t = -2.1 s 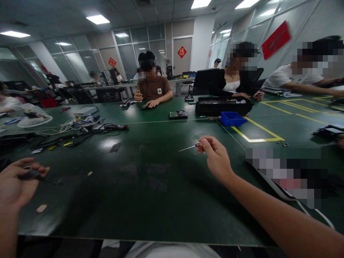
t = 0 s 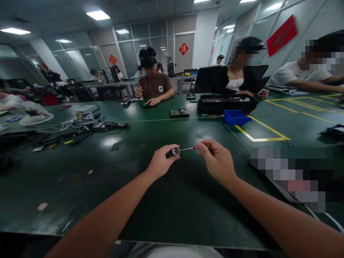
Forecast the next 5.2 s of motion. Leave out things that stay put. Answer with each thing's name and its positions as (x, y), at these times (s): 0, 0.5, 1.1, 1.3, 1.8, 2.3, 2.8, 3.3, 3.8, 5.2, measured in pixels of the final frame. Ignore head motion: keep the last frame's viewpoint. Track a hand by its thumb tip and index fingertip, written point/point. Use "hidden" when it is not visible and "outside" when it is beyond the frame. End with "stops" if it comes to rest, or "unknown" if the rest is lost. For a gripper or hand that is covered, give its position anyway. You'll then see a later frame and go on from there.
black cylindrical part with silver ring: (174, 152) (174, 154) (174, 153) (173, 152) (173, 151) (174, 153) (174, 153) (175, 154) (172, 151) (157, 145)
left hand: (178, 157)/(180, 147) (179, 158)/(181, 148) (178, 157)/(180, 148) (177, 156)/(179, 147) (177, 155)/(178, 146) (178, 157)/(180, 148) (177, 157)/(180, 148) (179, 159)/(181, 149) (176, 155)/(176, 147) (159, 137)/(161, 139)
right hand: (199, 145)/(196, 146) (196, 150)/(192, 149) (197, 147)/(192, 147) (197, 145)/(195, 144) (204, 139)/(199, 142) (200, 144)/(197, 144) (202, 144)/(199, 144) (198, 146)/(195, 147) stops

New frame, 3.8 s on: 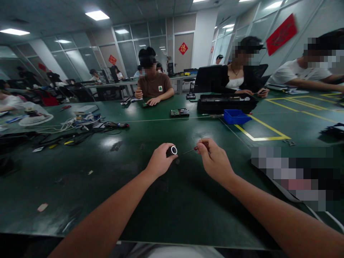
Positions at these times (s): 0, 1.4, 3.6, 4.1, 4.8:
black cylindrical part with silver ring: (172, 150) (157, 145) hidden hidden hidden
black cylindrical part with silver ring: hidden hidden hidden (31, 178) (167, 148)
left hand: (176, 155)/(176, 147) (159, 137)/(161, 139) unknown

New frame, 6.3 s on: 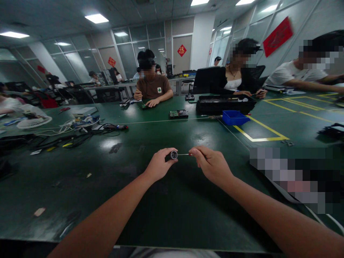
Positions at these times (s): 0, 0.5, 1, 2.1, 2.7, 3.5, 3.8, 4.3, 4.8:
right hand: (192, 151)/(189, 154) (191, 151)/(188, 156) (193, 151)/(188, 152) (201, 141)/(196, 146) (193, 152)/(190, 152) (194, 150)/(190, 146) (199, 141)/(196, 145) (198, 143)/(194, 146) (192, 148)/(192, 150)

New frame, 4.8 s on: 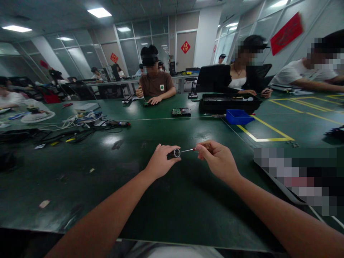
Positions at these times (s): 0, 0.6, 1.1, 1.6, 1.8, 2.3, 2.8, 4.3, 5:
right hand: (196, 146)/(195, 148) (198, 148)/(192, 143) (198, 147)/(191, 148) (197, 146)/(193, 144) (204, 138)/(200, 143) (201, 141)/(197, 143) (198, 147)/(196, 150) (199, 143)/(198, 146) (197, 150)/(194, 142)

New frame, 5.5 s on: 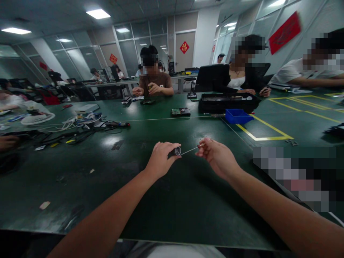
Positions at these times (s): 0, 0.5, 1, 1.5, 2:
small red-handled screwdriver: (198, 147) (197, 145) (197, 146) (203, 141) (204, 139)
black cylindrical part with silver ring: (175, 151) (174, 152) (174, 153) (170, 148) (180, 158)
left hand: (179, 156)/(180, 146) (177, 156)/(180, 148) (177, 157)/(179, 148) (174, 151)/(175, 143) (184, 162)/(184, 156)
right hand: (204, 137)/(200, 143) (205, 139)/(200, 141) (204, 139)/(199, 142) (213, 137)/(207, 137) (214, 138)/(207, 137)

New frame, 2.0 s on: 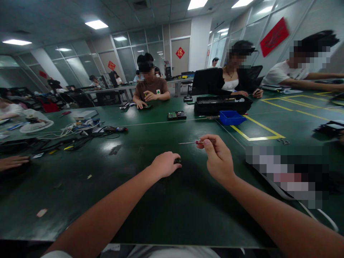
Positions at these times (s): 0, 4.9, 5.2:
right hand: (205, 140)/(200, 139) (198, 142)/(195, 142) (198, 142)/(194, 142)

